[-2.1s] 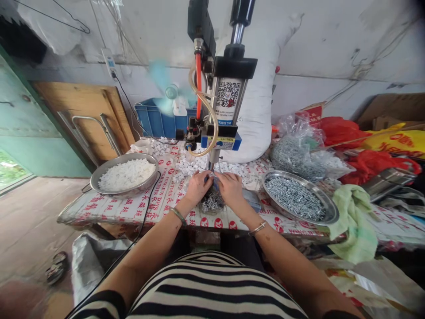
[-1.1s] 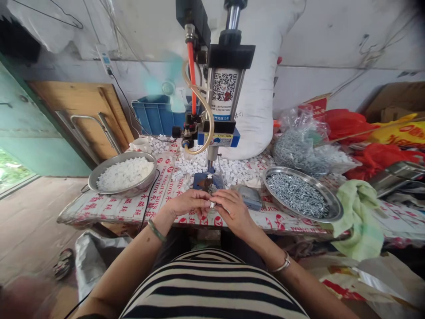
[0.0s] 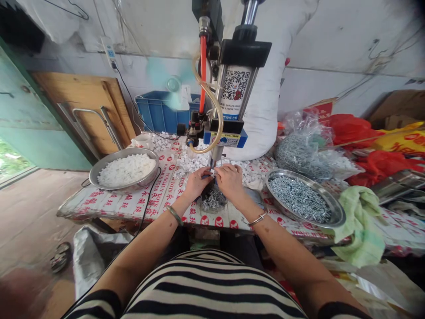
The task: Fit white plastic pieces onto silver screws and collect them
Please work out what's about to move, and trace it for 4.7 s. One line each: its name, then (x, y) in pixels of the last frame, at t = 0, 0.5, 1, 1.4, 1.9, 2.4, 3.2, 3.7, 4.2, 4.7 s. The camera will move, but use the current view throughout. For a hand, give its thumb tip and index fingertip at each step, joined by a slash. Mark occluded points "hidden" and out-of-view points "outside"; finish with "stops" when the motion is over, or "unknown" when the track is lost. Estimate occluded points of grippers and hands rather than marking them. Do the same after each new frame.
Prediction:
silver screw: hidden hidden hidden hidden hidden hidden hidden (241, 180) (210, 189) (212, 187)
left hand: (212, 178)/(212, 169) (212, 176)/(214, 168) (213, 176)/(215, 172) (213, 176)/(215, 172) (213, 179)/(214, 173) (212, 179)/(213, 174) (203, 187)/(205, 186) (202, 185)/(204, 178) (211, 190)/(208, 181) (208, 190)/(211, 190)
right hand: (217, 173)/(213, 171) (216, 174)/(212, 170) (226, 182)/(222, 173) (251, 212)/(251, 203) (247, 206)/(248, 197) (215, 183)/(215, 182) (292, 194)/(289, 197) (244, 185)/(240, 181) (214, 190)/(209, 189) (215, 189)/(209, 188)

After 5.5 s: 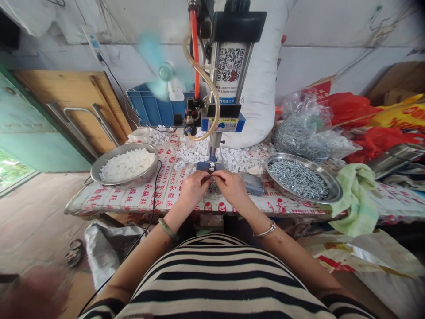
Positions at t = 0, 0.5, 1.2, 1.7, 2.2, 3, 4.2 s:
silver screw: (212, 175) (212, 175) (218, 174) (219, 176) (215, 177) (209, 174) (214, 159)
white plastic piece: hidden hidden hidden hidden hidden (207, 176) (213, 158)
left hand: (210, 180)/(212, 180) (211, 179)/(212, 180) (215, 183)/(217, 184) (219, 178)/(216, 183) (217, 178)/(216, 185) (207, 181)/(207, 163) (213, 166)/(212, 157)
right hand: (216, 177)/(210, 176) (215, 177)/(211, 176) (219, 176)/(216, 171) (221, 174)/(220, 175) (218, 179)/(214, 178) (213, 176)/(209, 174) (218, 160)/(214, 158)

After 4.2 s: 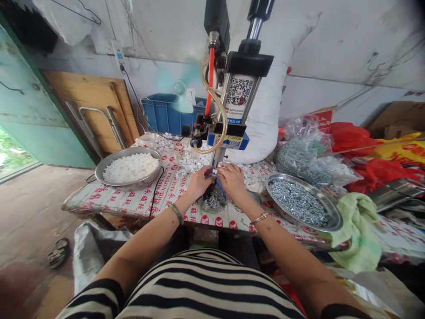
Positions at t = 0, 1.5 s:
right hand: (219, 173)/(215, 170) (243, 210)/(245, 200)

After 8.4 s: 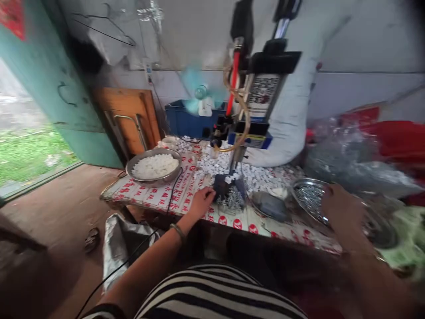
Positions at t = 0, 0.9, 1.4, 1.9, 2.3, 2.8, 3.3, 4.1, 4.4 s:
silver screw: hidden (245, 198) (244, 202) (252, 212) (247, 207) (230, 193) (236, 205) (234, 174) (233, 174)
white plastic piece: hidden hidden hidden hidden (221, 188) (228, 194) (237, 209) (232, 175) (231, 174)
left hand: (214, 193)/(215, 195) (240, 201)/(238, 204) (224, 188)/(224, 194) unknown

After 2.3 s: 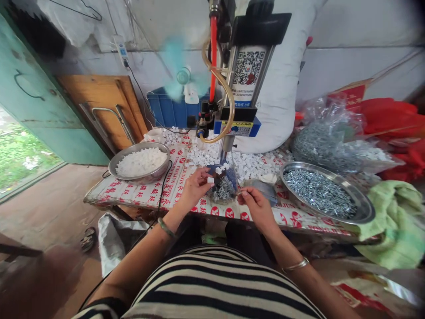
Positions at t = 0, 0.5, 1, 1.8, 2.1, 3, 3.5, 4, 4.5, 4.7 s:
silver screw: (238, 196) (219, 185) (226, 196) (224, 164) (223, 164) (225, 165) (226, 167) (224, 168) hidden hidden
white plastic piece: (211, 180) (218, 185) (227, 200) (222, 165) (221, 164) (225, 165) (226, 167) (228, 168) hidden hidden
left hand: (212, 183)/(210, 170) (224, 192)/(218, 175) (229, 199)/(227, 189) (221, 170)/(221, 163) (221, 169)/(221, 162) (223, 168)/(223, 163) (227, 172)/(226, 167) (221, 173)/(220, 173) (214, 173)/(213, 174) (212, 186)/(212, 185)
right hand: (242, 191)/(239, 192) (227, 192)/(218, 185) (229, 202)/(221, 196) (227, 165)/(223, 163) (226, 164)/(223, 163) (259, 204)/(258, 193) (254, 194)/(252, 182) (226, 175)/(226, 166) (238, 171)/(239, 156) (299, 182)/(301, 185)

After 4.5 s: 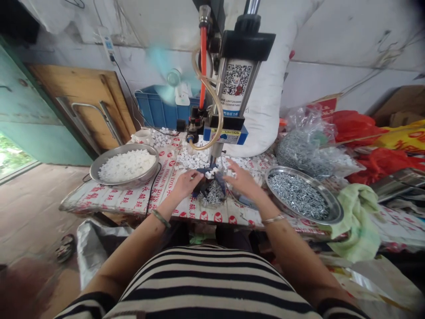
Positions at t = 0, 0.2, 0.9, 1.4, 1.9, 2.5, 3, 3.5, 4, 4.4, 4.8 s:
silver screw: hidden hidden hidden hidden (216, 187) (211, 193) (214, 190) (206, 191) (203, 190) (215, 180) (212, 168)
white plastic piece: hidden hidden hidden hidden hidden hidden hidden (203, 193) (202, 192) (219, 182) (210, 168)
left hand: (203, 177)/(202, 178) (201, 191)/(201, 190) (202, 182)/(201, 183) (205, 184)/(204, 182) (214, 192)/(210, 182) (205, 187)/(205, 182) unknown
right hand: (227, 175)/(228, 161) (281, 186)/(283, 189) (289, 192)/(287, 195) (290, 185)/(288, 187) (221, 187)/(216, 187) (215, 194)/(213, 194) (215, 193)/(214, 194) (212, 194)/(208, 193) (210, 197)/(201, 192) (222, 185)/(217, 180) (215, 169)/(212, 167)

